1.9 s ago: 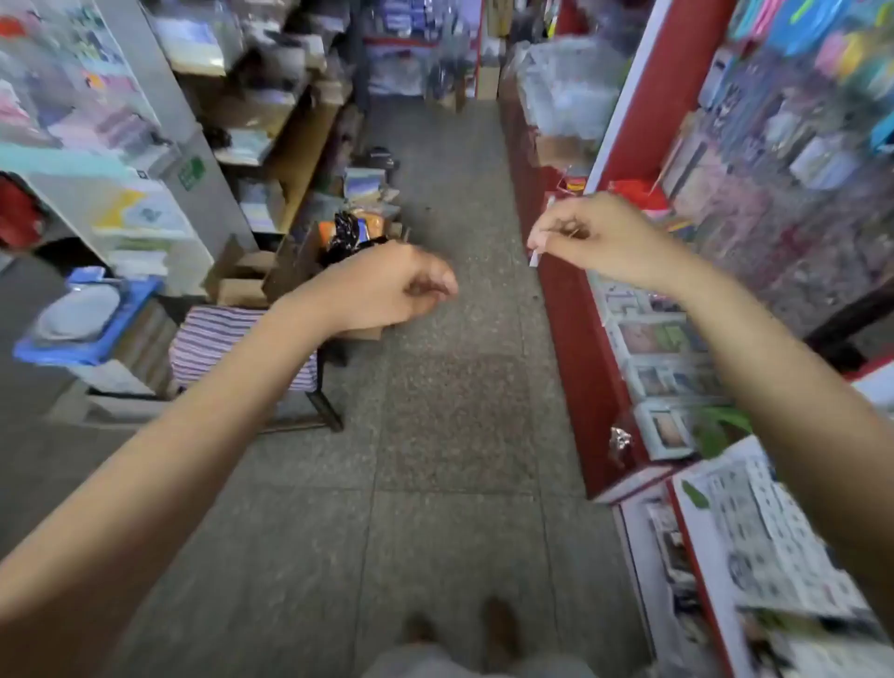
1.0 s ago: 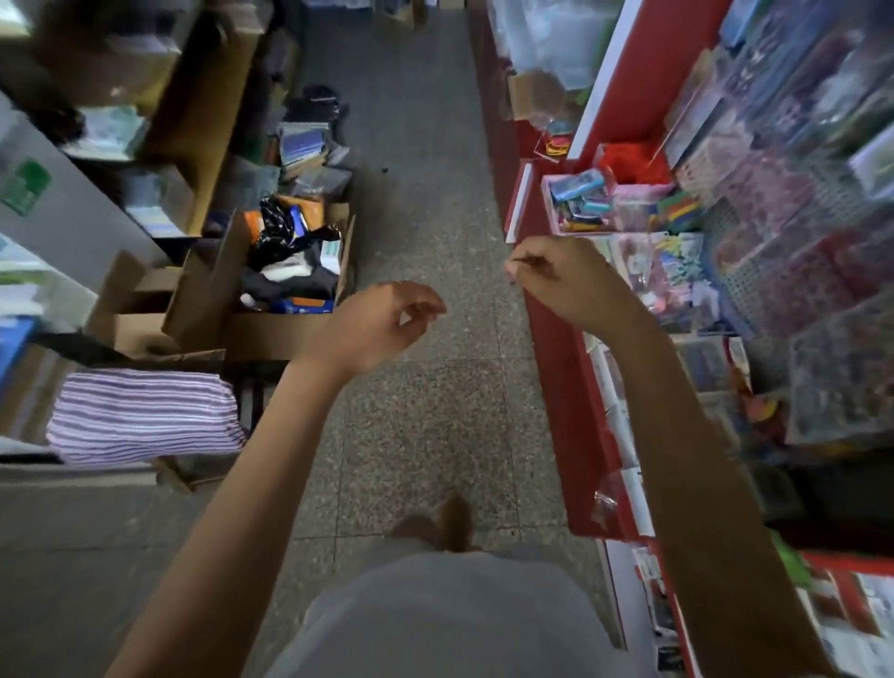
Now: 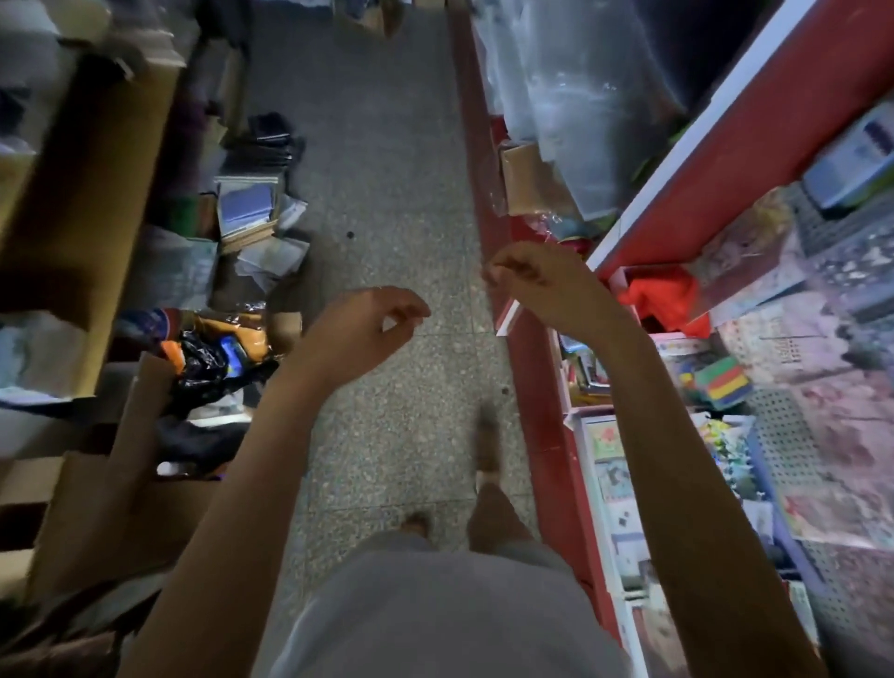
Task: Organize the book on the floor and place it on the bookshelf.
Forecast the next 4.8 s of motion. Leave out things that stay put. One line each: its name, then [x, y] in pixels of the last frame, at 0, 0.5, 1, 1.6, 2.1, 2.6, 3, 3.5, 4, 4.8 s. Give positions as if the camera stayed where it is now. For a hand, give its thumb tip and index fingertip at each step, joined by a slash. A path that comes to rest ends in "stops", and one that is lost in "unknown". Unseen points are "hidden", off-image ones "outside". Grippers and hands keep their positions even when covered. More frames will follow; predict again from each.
left hand: [411, 319]/[427, 314] [423, 144]/[439, 137] [266, 31]/[279, 29] [144, 5]/[156, 3] [102, 28]/[105, 23] [161, 135]/[163, 130] [243, 222]/[239, 233] [271, 252]/[233, 263] [274, 251]/[260, 262] [279, 259]/[269, 265]
right hand: [494, 271]/[486, 278] [480, 80]/[476, 94] outside outside [160, 26]/[166, 35] [203, 126]/[201, 127] [248, 212]/[239, 217] [230, 255]/[230, 257] [235, 259]/[238, 261] [242, 247]/[243, 250]

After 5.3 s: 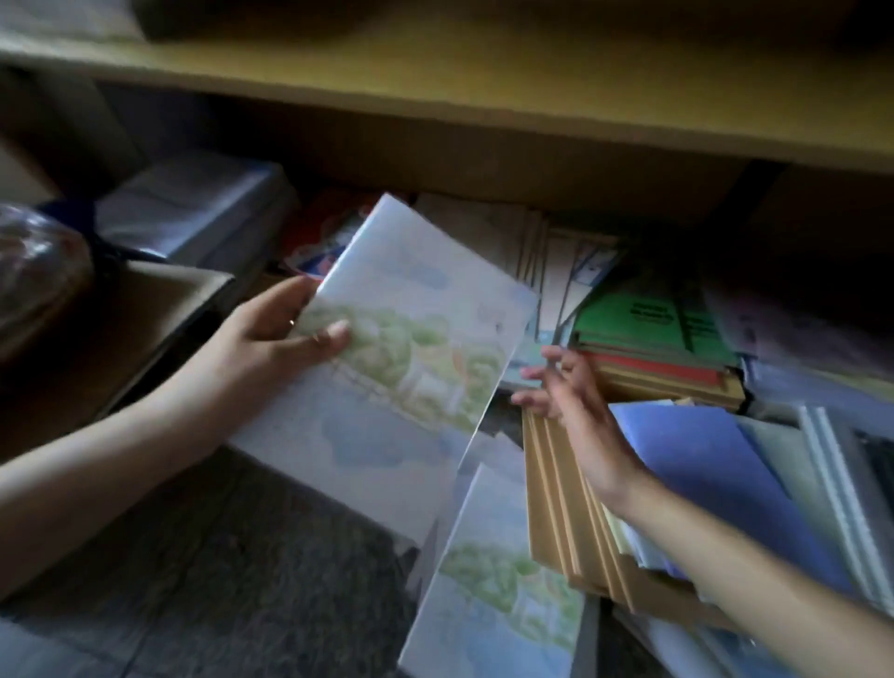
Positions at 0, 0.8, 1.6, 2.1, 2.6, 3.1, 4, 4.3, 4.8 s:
notebook with green pavilion cover: [394, 366] [374, 55] [277, 24] [295, 11] [293, 8] [276, 16] stops
notebook with green pavilion cover: [500, 587] [500, 587] [500, 587] [500, 587] [500, 587] [500, 587] [482, 587] [412, 543] [414, 209]
left hand: [352, 334]/[350, 331] [359, 115]/[378, 87] [374, 60]/[336, 55] [330, 33]/[312, 56] [327, 28]/[297, 28] [440, 388]/[452, 346] [463, 545]/[444, 524] [419, 477]/[402, 458] [335, 177]/[327, 165]
right hand: [533, 367]/[540, 347] [423, 82]/[416, 99] [395, 153]/[399, 95] [389, 153]/[395, 89] [388, 154]/[382, 71] [508, 402]/[486, 360] [523, 542]/[525, 483] [515, 498]/[520, 453] [478, 296]/[483, 246]

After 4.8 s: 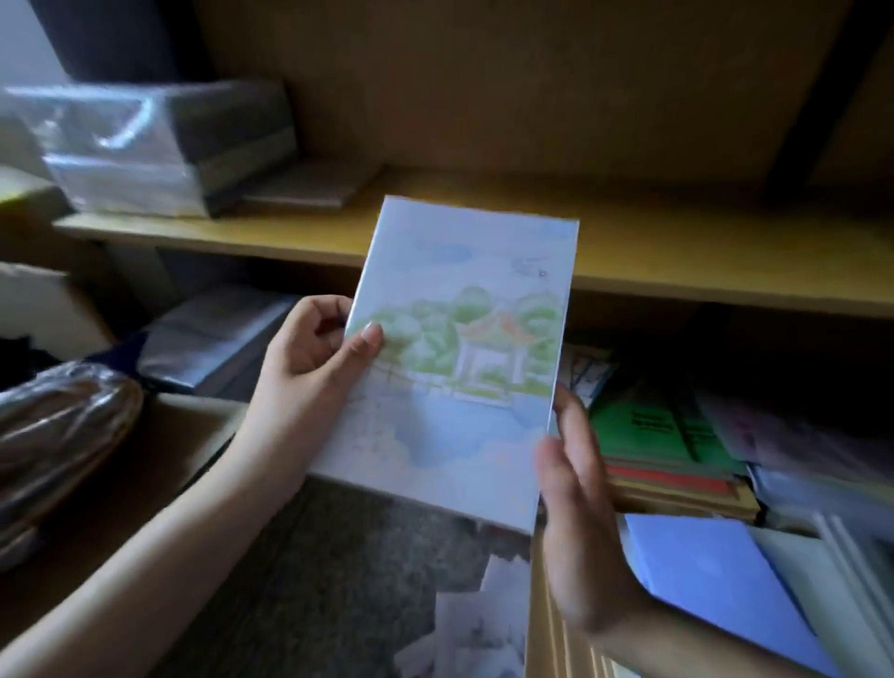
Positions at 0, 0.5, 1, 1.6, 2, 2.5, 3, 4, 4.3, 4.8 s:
notebook with green pavilion cover: [450, 361] [371, 184] [306, 177] [298, 162] [306, 161] [315, 162] hidden hidden hidden hidden
grey notebooks with horse statue covers: [482, 636] [482, 636] [482, 636] [482, 636] [482, 636] [482, 636] [482, 636] outside outside outside
left hand: [374, 325]/[366, 315] [335, 242]/[359, 209] [280, 204]/[298, 190] [309, 207]/[311, 176] [324, 204]/[317, 172] [312, 215]/[322, 179] [470, 668]/[464, 606] outside outside outside
right hand: [506, 430]/[502, 379] [419, 186]/[419, 192] [324, 195]/[337, 166] [327, 205]/[320, 176] [326, 206]/[318, 186] [369, 231]/[369, 207] [546, 629]/[523, 565] [500, 672]/[485, 675] outside outside

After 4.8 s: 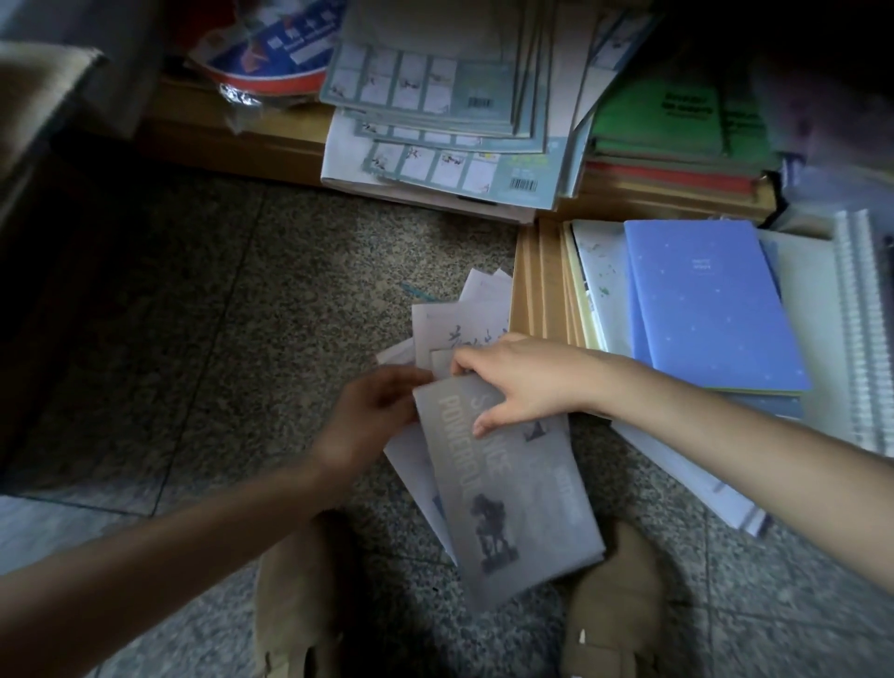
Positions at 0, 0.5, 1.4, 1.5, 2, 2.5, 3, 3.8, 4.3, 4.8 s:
grey notebooks with horse statue covers: [510, 482] [493, 476] [304, 406] [309, 403] [352, 424] [377, 300] hidden outside outside outside
notebooks with blue snowy mountain covers: [416, 475] [413, 405] [303, 504] [308, 505] [308, 505] [308, 505] hidden hidden hidden hidden
notebooks with grey ink mountain covers: [455, 326] [455, 326] [299, 281] [289, 278] stops
white notebooks with calligraphy covers: [487, 288] [487, 288] [383, 279] [370, 264] stops
left hand: [425, 399]/[426, 379] [462, 441]/[437, 396] [291, 327]/[267, 320] [293, 325]/[241, 324] [321, 414]/[261, 374] [366, 278]/[308, 224] unknown
right hand: [464, 431]/[455, 375] [531, 455]/[571, 467] [330, 404]/[382, 336] [323, 412]/[373, 322] [363, 432]/[387, 326] [416, 335]/[466, 234] outside outside outside outside

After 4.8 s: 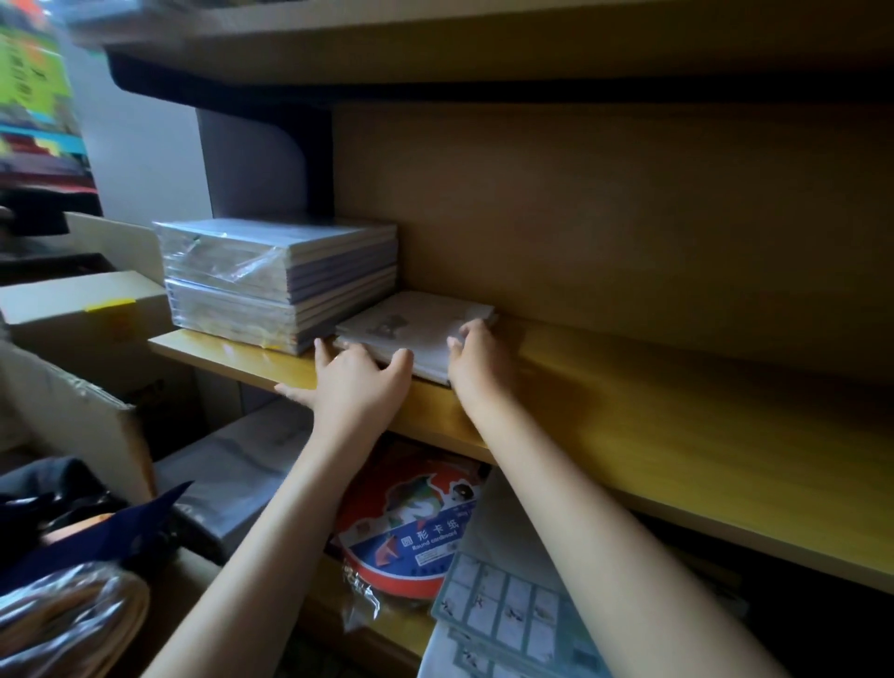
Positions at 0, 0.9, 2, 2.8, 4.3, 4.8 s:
grey notebooks with horse statue covers: [412, 328] [401, 318] hidden hidden [433, 398] hidden
notebooks with blue snowy mountain covers: hidden hidden outside outside outside [457, 331]
left hand: [394, 353]/[365, 367] [419, 373]/[402, 343] outside outside outside/[472, 595] [386, 408]/[382, 410]
right hand: [452, 332]/[463, 328] [443, 340]/[434, 326] outside outside outside [484, 357]/[484, 325]

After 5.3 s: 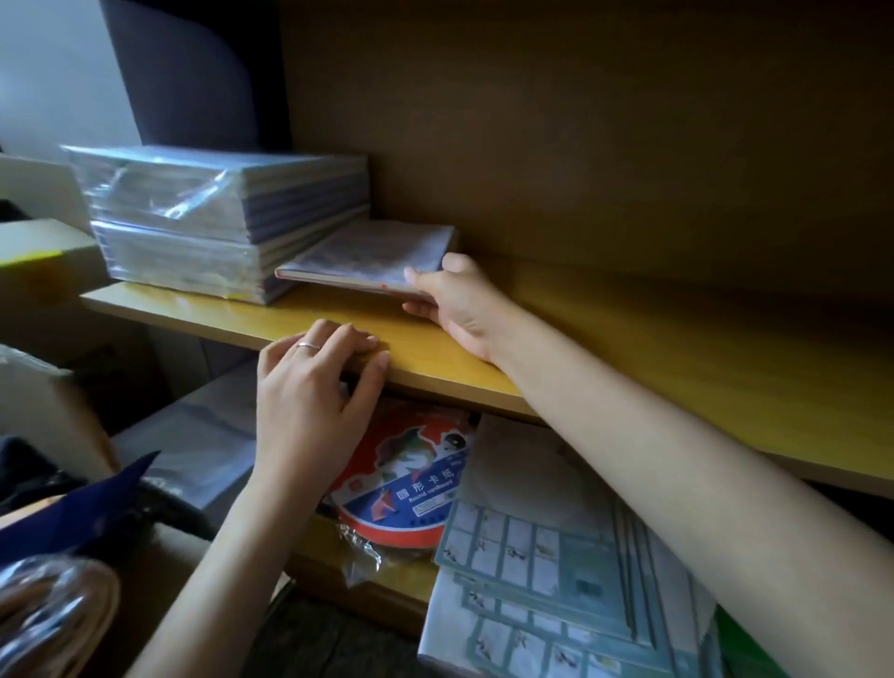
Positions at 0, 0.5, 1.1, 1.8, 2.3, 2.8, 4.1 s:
notebooks with blue snowy mountain covers: [370, 254] [379, 248] [383, 241] hidden hidden hidden hidden
left hand: [381, 348]/[372, 350] [366, 293]/[344, 271] [359, 303]/[344, 259] outside outside outside outside
right hand: [400, 273]/[411, 264] [399, 277]/[427, 244] [419, 277]/[402, 270] outside outside outside outside

